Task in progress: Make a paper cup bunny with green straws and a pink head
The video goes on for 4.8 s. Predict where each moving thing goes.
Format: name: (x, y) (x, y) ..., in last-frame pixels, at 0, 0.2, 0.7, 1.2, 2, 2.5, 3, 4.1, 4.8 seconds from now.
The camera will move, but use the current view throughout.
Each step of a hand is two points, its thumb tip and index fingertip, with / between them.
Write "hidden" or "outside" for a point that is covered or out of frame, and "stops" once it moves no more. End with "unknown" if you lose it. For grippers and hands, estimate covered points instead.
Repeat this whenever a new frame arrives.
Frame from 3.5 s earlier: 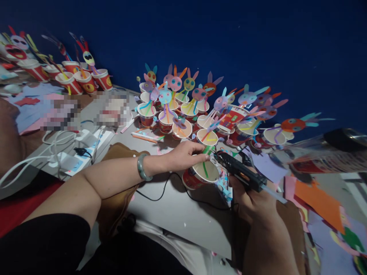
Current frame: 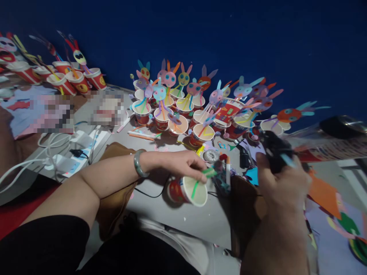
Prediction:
red paper cup with green straws: (188, 190) (177, 202) (201, 165) (169, 252) (155, 248) (176, 232) (192, 198) (197, 183) (196, 187)
black hot glue gun: (275, 150) (245, 152) (239, 159) (246, 161) stops
pink paper bunny head: hidden hidden hidden (159, 151) (160, 152) (194, 158) (223, 161) (242, 147) (216, 152)
left hand: (212, 184)/(196, 181) (202, 205)/(198, 203) (210, 135)/(209, 142) (199, 260)/(199, 258) (159, 271)/(175, 269) (189, 254)/(196, 238) (215, 194)/(200, 186) (216, 167)/(202, 169) (212, 171)/(198, 173)
right hand: (253, 154)/(262, 152) (240, 158)/(248, 154) (237, 161)/(252, 161) (169, 161)/(167, 157) (163, 154)/(164, 153) (195, 156)/(203, 154) (224, 160)/(229, 157) (236, 150)/(242, 149) (214, 158)/(222, 153)

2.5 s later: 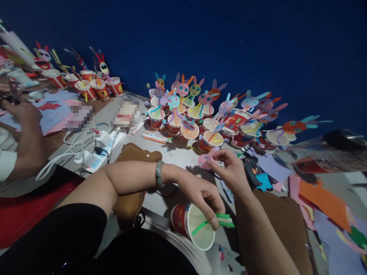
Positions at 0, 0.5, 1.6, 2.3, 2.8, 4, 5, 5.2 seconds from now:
red paper cup with green straws: (193, 224) (205, 198) (209, 185) stops
pink paper bunny head: (206, 161) (234, 165) (251, 153) (228, 157) (226, 157) stops
left hand: (208, 241)/(211, 231) (227, 194)/(212, 187) (227, 171)/(213, 173) (223, 174)/(209, 176) (227, 176)/(208, 175) (225, 175)/(213, 175) (223, 171)/(216, 172) (221, 172)/(214, 173)
right hand: (206, 160)/(214, 158) (234, 165)/(238, 163) (245, 156)/(250, 156) (225, 163)/(232, 159) (222, 162)/(231, 157) (217, 162)/(232, 144) stops

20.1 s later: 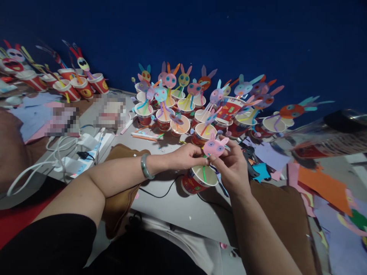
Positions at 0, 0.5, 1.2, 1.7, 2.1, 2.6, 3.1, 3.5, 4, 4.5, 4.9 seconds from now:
right hand: (209, 155)/(217, 137) (231, 148)/(243, 132) (214, 154)/(226, 136) (210, 155)/(224, 138) stops

